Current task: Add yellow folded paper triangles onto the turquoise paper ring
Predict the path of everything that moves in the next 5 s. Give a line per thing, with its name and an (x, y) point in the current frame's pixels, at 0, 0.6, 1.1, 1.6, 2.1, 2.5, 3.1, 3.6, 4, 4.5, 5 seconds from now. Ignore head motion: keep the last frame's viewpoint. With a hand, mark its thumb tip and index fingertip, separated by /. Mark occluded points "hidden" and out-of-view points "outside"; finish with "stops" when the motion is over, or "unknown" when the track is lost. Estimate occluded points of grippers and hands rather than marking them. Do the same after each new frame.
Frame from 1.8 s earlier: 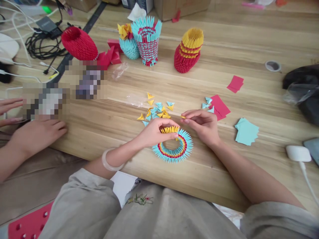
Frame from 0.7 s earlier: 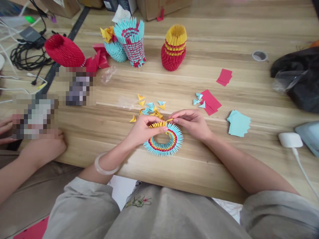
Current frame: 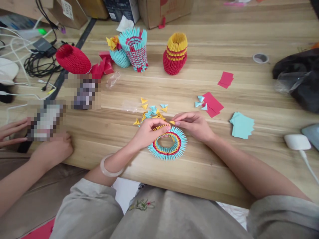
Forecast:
left hand: (174, 129)/(171, 129) (173, 129)/(171, 128) (174, 136)/(170, 128) (173, 136)/(170, 127) (173, 134)/(170, 129) (173, 135)/(170, 129) (175, 136)/(172, 128) stops

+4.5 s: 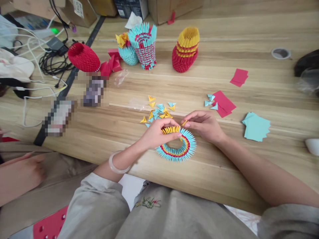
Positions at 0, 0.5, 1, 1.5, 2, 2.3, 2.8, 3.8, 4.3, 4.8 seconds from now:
yellow folded paper triangle: (184, 123) (184, 124) (184, 125) (181, 129) stops
right hand: (184, 126)/(184, 121) (187, 124)/(186, 120) (184, 126)/(184, 121) (183, 129)/(184, 124) (183, 132)/(185, 126) (183, 132)/(185, 127) (184, 128)/(183, 125) (181, 131)/(182, 128) (181, 132)/(182, 128) (180, 136)/(182, 129)

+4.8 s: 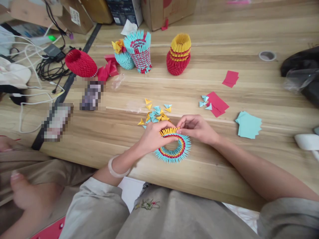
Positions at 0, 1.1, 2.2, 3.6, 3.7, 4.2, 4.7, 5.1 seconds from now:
left hand: (178, 139)/(175, 131) (177, 136)/(179, 125) (178, 131)/(175, 131) (176, 131)/(172, 130) (175, 130)/(172, 131) (176, 128)/(173, 129) (177, 132)/(170, 133) (181, 136)/(172, 134)
right hand: (176, 136)/(177, 130) (174, 135)/(177, 127) (170, 140)/(172, 131) (170, 139)/(172, 130) (170, 139)/(172, 130) (171, 140)/(173, 130) (170, 141)/(172, 132) (172, 143)/(172, 133)

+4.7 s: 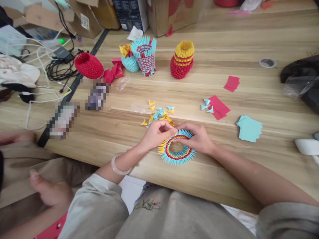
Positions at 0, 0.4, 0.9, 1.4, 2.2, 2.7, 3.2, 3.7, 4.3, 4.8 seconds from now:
turquoise, red and yellow paper ring: (177, 147) (176, 148) (175, 156) (175, 155) (175, 155) (175, 150) (173, 143) stops
yellow folded paper triangle: hidden hidden hidden hidden (184, 119) (186, 121) (182, 120) (180, 126) stops
left hand: (179, 133)/(173, 133) (183, 137)/(175, 135) (185, 145)/(176, 142) (185, 144)/(176, 140) (184, 144)/(176, 140) (182, 141)/(177, 134) (178, 135)/(175, 130) (178, 137)/(174, 130) (181, 140)/(174, 132) (180, 139)/(172, 132)
right hand: (172, 142)/(174, 133) (174, 143)/(175, 134) (176, 130)/(169, 130) (180, 125)/(175, 126) (184, 122)/(185, 123) (182, 123)/(183, 120) (183, 124)/(183, 123) (182, 129)/(181, 124) (181, 130)/(179, 128) (181, 131)/(182, 127)

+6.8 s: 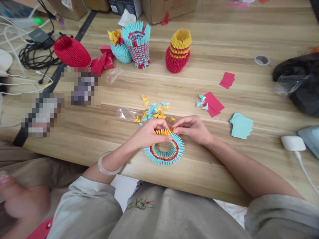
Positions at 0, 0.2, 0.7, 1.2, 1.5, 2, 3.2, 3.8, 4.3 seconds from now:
left hand: (175, 142)/(168, 135) (175, 141)/(167, 134) (172, 139)/(167, 133) (173, 139)/(167, 134) (173, 139)/(167, 134) (173, 139)/(167, 134) (140, 101)/(127, 81) (173, 139)/(173, 121) (173, 136)/(170, 131)

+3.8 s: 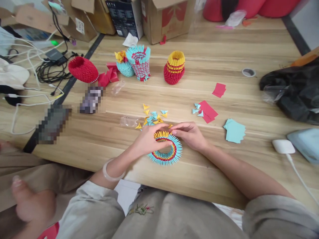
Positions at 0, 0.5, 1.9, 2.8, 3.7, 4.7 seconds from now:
yellow folded paper triangle: (170, 125) (170, 125) (170, 125) (175, 126) (173, 133) (170, 136)
left hand: (172, 144)/(171, 128) (172, 141)/(169, 137) (170, 138)/(171, 139) (172, 141)/(171, 139) (171, 140)/(167, 136) (171, 144)/(166, 140)
right hand: (172, 134)/(171, 129) (171, 136)/(171, 132) (173, 128)/(169, 123) (175, 130)/(175, 122) (175, 133)/(175, 132) (172, 136)/(173, 134)

